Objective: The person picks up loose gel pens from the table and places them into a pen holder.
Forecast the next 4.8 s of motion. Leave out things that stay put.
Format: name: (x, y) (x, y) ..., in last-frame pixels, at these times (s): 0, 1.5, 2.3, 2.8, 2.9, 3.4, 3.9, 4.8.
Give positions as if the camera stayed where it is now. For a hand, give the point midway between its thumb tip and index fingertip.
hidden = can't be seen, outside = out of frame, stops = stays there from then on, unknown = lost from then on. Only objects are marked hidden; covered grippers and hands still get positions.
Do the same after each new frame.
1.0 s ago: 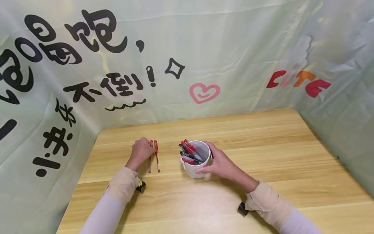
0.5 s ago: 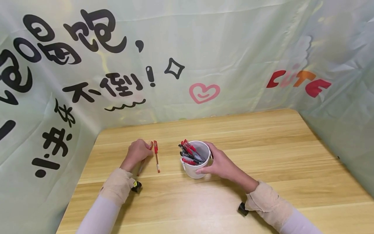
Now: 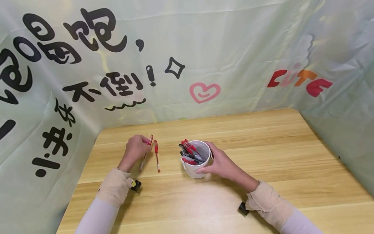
red gel pen: (147, 153) (165, 138) (171, 136) (176, 139) (176, 140) (177, 142) (179, 144) (185, 148)
left hand: (153, 147) (168, 130) (171, 131) (174, 135) (175, 135) (175, 137) (178, 140) (184, 146)

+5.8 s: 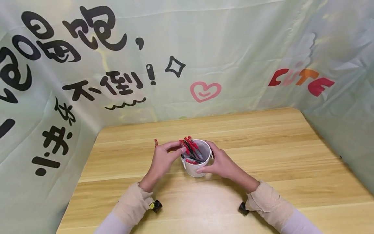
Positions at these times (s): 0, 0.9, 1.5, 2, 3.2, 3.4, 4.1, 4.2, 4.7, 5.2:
red gel pen: (156, 142) (156, 142) (156, 142) (156, 142) (152, 157) (153, 155) (162, 148) (162, 147) (165, 142) (169, 138)
left hand: (187, 147) (176, 138) (166, 139) (158, 147) (161, 144) (161, 141) (166, 134) (167, 133) (168, 129) (169, 125)

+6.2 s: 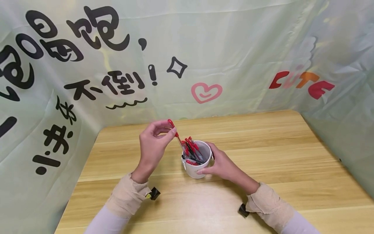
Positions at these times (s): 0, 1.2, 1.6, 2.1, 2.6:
red gel pen: (178, 138) (185, 147) (186, 148) (189, 150) (189, 151)
left hand: (176, 127) (183, 140) (185, 142) (188, 145) (189, 148)

